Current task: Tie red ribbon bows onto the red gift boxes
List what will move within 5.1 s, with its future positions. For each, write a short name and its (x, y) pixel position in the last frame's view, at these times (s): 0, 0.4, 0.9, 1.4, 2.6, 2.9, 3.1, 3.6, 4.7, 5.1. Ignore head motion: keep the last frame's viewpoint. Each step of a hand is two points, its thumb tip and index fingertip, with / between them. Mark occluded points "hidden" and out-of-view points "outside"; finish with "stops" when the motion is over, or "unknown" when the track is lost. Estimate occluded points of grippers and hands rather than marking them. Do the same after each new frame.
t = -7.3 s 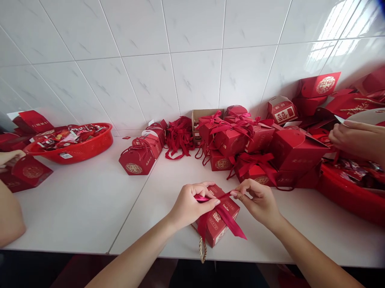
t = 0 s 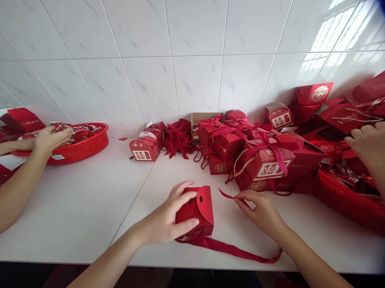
red gift box with red rope handle: (195, 213) (203, 218) (203, 219) (202, 219) (201, 219) (201, 217) (202, 218) (206, 224) (210, 221) (206, 217)
red satin ribbon: (253, 257) (255, 260) (255, 261) (255, 262) (249, 236) (242, 200) (224, 200) (221, 219) (220, 214) (219, 204)
left hand: (195, 220)/(201, 194) (202, 219)/(213, 201) (204, 207)/(210, 202) (199, 202)/(203, 208) (189, 214)/(187, 216) (189, 212)/(186, 217) (185, 211)/(184, 205) (182, 208)/(175, 203) (178, 199)/(180, 198) (183, 205)/(178, 224)
right hand: (238, 200)/(235, 203) (243, 199)/(233, 201) (236, 195)/(224, 197) (233, 199)/(222, 200) (206, 192)/(208, 198) unknown

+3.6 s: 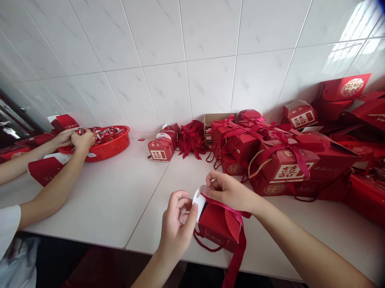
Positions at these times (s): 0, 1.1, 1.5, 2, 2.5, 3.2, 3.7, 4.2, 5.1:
red satin ribbon: (235, 218) (234, 213) (233, 204) (232, 206) (232, 202) (230, 202) (233, 200) (236, 195) (240, 195)
left hand: (196, 204)/(190, 199) (192, 196)/(194, 195) (197, 202)/(192, 220) (195, 221)/(191, 237) (187, 203)/(192, 192) (161, 197)/(163, 188) (144, 180)/(145, 177) (189, 138)/(190, 132) (211, 136)/(213, 136)
right hand: (203, 193)/(209, 190) (242, 226)/(245, 229) (248, 204)/(255, 205) (264, 226)/(261, 217) (253, 214)/(249, 207) (268, 205)/(270, 205) (292, 194)/(294, 191) (262, 138)/(258, 145) (259, 132)/(257, 133)

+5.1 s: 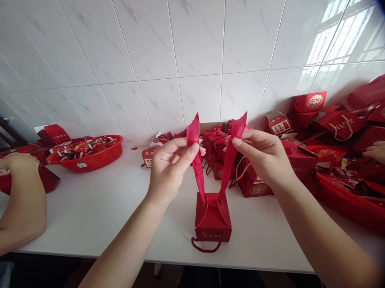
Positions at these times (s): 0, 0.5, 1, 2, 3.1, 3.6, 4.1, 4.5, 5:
red gift box with red rope handle: (213, 218) (213, 218) (213, 218) (213, 218) (215, 214) (216, 214) (222, 218) stops
red satin ribbon: (221, 190) (209, 176) (205, 172) (213, 204) (213, 205) (215, 206) (228, 197) (228, 197) (222, 205)
left hand: (198, 146)/(200, 145) (213, 170)/(204, 155) (199, 167)/(202, 152) (197, 203)/(197, 195) (208, 208)/(198, 214) (206, 214)/(190, 211) (226, 205)/(222, 190) (217, 193)/(216, 186) (201, 201)/(200, 196)
right hand: (234, 142)/(232, 143) (218, 171)/(209, 174) (225, 173)/(210, 170) (239, 212)/(230, 201) unknown

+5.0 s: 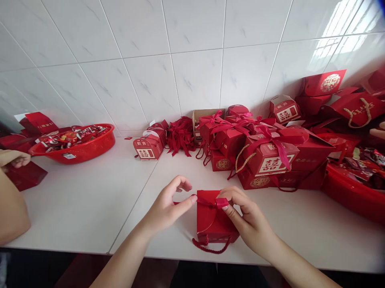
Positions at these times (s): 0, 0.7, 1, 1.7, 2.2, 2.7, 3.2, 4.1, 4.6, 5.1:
red gift box with red rope handle: (215, 218) (213, 219) (211, 221) (215, 217) (214, 221) (216, 224) (215, 232) (213, 234) (212, 219) (210, 210)
red satin ribbon: (218, 203) (210, 206) (221, 196) (215, 199) (214, 201) (218, 200) (222, 216) (214, 226) (211, 213) (206, 207)
left hand: (194, 198)/(193, 192) (213, 206)/(207, 227) (230, 179)/(235, 175) (210, 208)/(208, 203) (205, 203)/(207, 203) (215, 208)/(218, 201) (211, 211)/(221, 212) (203, 207)/(215, 212) (198, 201)/(204, 202) (204, 196)/(201, 200)
right hand: (223, 201)/(217, 209) (214, 208)/(211, 213) (213, 210)/(215, 219) (221, 198)/(221, 198) (217, 205)/(214, 213) (221, 203)/(213, 210) (238, 218)/(228, 205) (234, 234)/(205, 226) (228, 215)/(204, 216) (225, 202)/(202, 205)

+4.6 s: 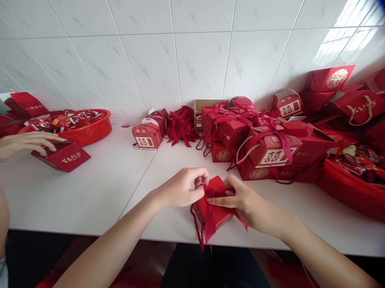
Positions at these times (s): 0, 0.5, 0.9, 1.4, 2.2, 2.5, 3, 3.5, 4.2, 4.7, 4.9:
red gift box with red rope handle: (214, 205) (211, 197) (213, 196) (214, 196) (214, 196) (214, 196) (217, 198) stops
red satin ribbon: (212, 200) (207, 194) (210, 192) (212, 188) (216, 185) (217, 187) (221, 188) (222, 190) (218, 189) stops
left hand: (199, 189)/(205, 189) (205, 184)/(202, 187) (206, 177)/(200, 183) (218, 175)/(214, 182) (218, 182)/(215, 185) (219, 186)/(214, 186) (221, 184)/(196, 184) (222, 189)/(197, 186) (212, 180)/(208, 176) (210, 179)/(203, 188) (210, 179)/(201, 187)
right hand: (228, 202)/(205, 203) (225, 190)/(203, 192) (228, 189)/(205, 193) (228, 187)/(209, 196) (232, 173)/(243, 173) (234, 173)/(246, 175) (236, 173)/(249, 177) (237, 174)/(253, 182) (236, 219)/(235, 203) (219, 184)/(216, 183) (218, 188)/(218, 192)

